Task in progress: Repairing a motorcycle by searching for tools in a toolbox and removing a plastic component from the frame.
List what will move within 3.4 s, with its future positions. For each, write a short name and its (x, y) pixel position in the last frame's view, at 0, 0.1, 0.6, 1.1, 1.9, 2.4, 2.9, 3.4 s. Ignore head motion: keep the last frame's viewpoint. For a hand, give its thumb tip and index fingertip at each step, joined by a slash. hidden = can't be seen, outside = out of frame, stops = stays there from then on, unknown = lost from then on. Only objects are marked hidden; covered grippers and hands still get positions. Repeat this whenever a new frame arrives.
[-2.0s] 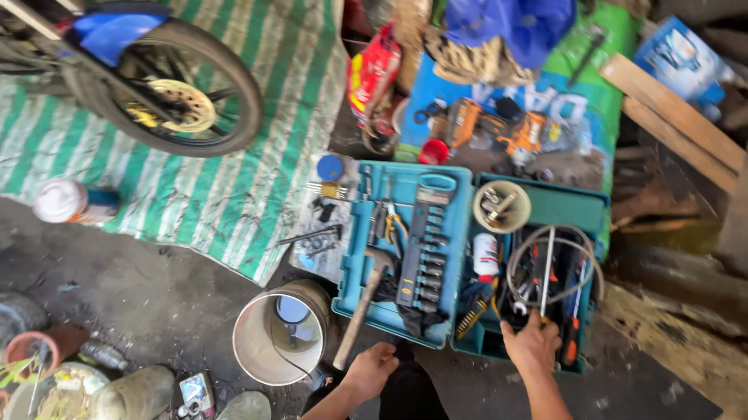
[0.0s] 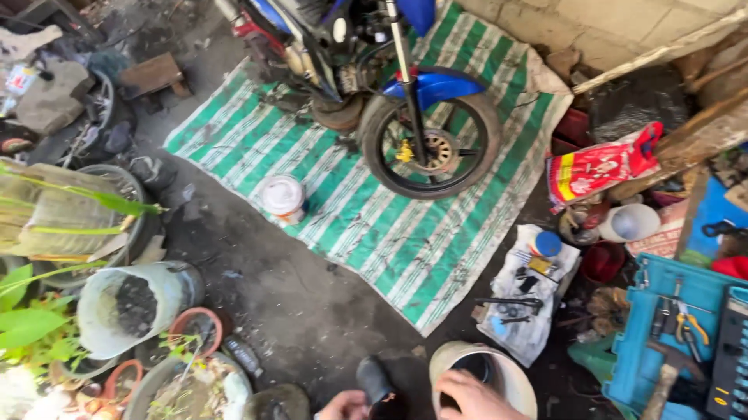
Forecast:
left hand: (361, 416)/(363, 392) (329, 399)/(325, 387) (309, 364)/(310, 354) (211, 235)/(214, 233) (109, 32)/(144, 30) outside outside outside
right hand: (443, 412)/(436, 391) (425, 389)/(416, 369) (427, 368)/(431, 353) (356, 211)/(361, 204) (176, 101)/(182, 106) (182, 40)/(192, 41) (272, 7)/(292, 2) outside

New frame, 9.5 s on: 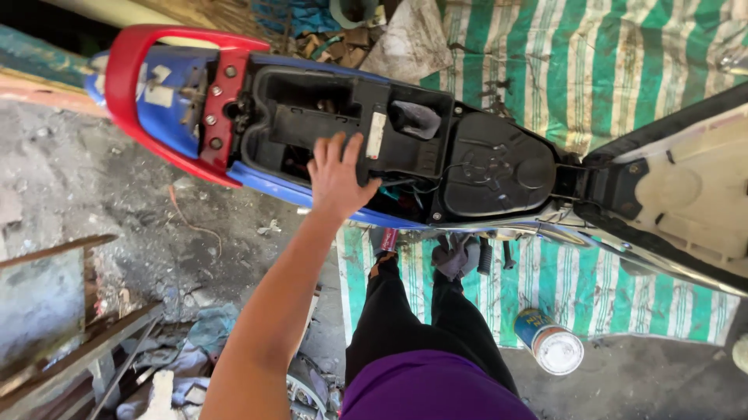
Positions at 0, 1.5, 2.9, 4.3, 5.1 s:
black plastic storage tray: (351, 134) (356, 138) (367, 114) (570, 359) outside
left hand: (367, 180)/(355, 137) (263, 141)/(251, 147) (240, 118)/(229, 125) (420, 292)/(418, 273) outside/(558, 399)

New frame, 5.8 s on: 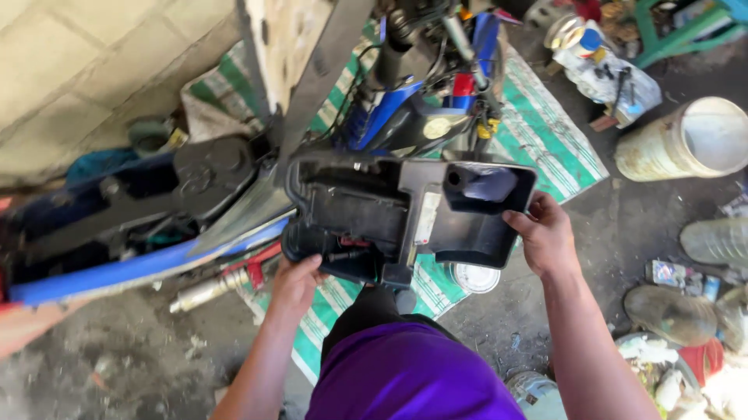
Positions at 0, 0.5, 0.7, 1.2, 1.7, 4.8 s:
black plastic storage tray: (403, 218) (474, 230) (506, 225) (583, 144) (637, 68) outside
left hand: (321, 256)/(313, 246) (397, 231)/(389, 224) (428, 217)/(422, 210) (519, 138)/(515, 135) (566, 82)/(552, 81) (549, 38)/(518, 48)
right hand: (501, 217)/(517, 199) (529, 254)/(538, 255) (553, 271)/(555, 273) (615, 207)/(612, 204) (680, 126)/(682, 132) (627, 11)/(603, 22)

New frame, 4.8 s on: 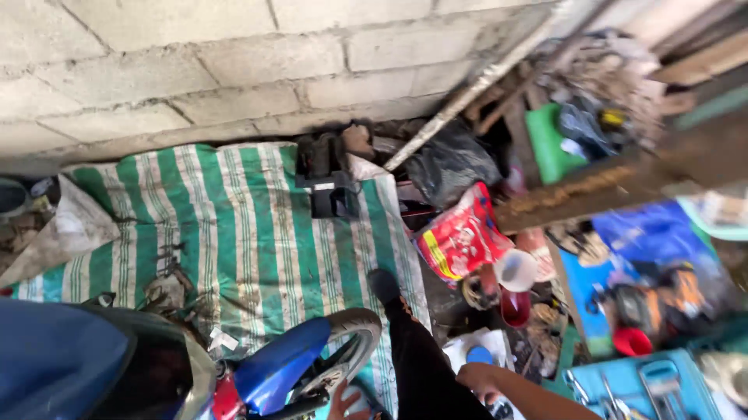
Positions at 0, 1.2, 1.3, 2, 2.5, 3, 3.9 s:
left hand: (363, 400)/(343, 374) outside outside outside outside outside outside
right hand: (489, 402)/(465, 390) outside (582, 410)/(577, 404) (580, 402)/(579, 391) outside outside outside

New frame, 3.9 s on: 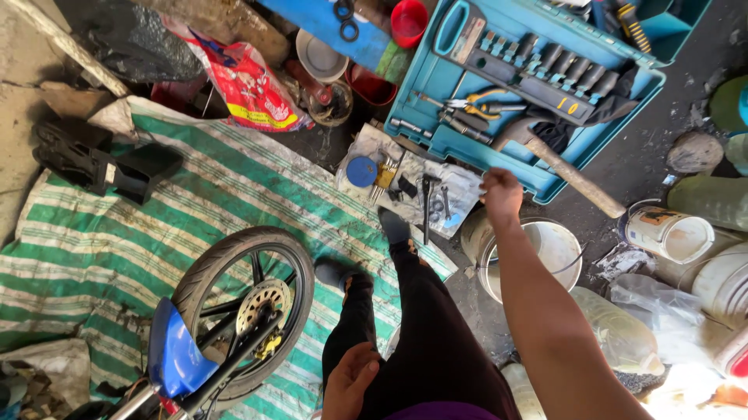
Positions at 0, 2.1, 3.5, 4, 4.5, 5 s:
socket set holder with teal handle: (526, 70) (526, 70) outside (513, 42) (530, 47) (530, 47)
black work glove: (614, 103) (614, 103) (614, 103) (614, 103) (587, 109) outside
left hand: (373, 360)/(371, 346) (343, 315)/(351, 313) (371, 334)/(368, 326) (368, 338)/(366, 330) (377, 329)/(377, 321) (382, 328)/(381, 322)
right hand: (493, 179)/(488, 170) (432, 134)/(454, 97) (610, 49)/outside (544, 79)/(585, 27) (574, 123)/(580, 129) outside

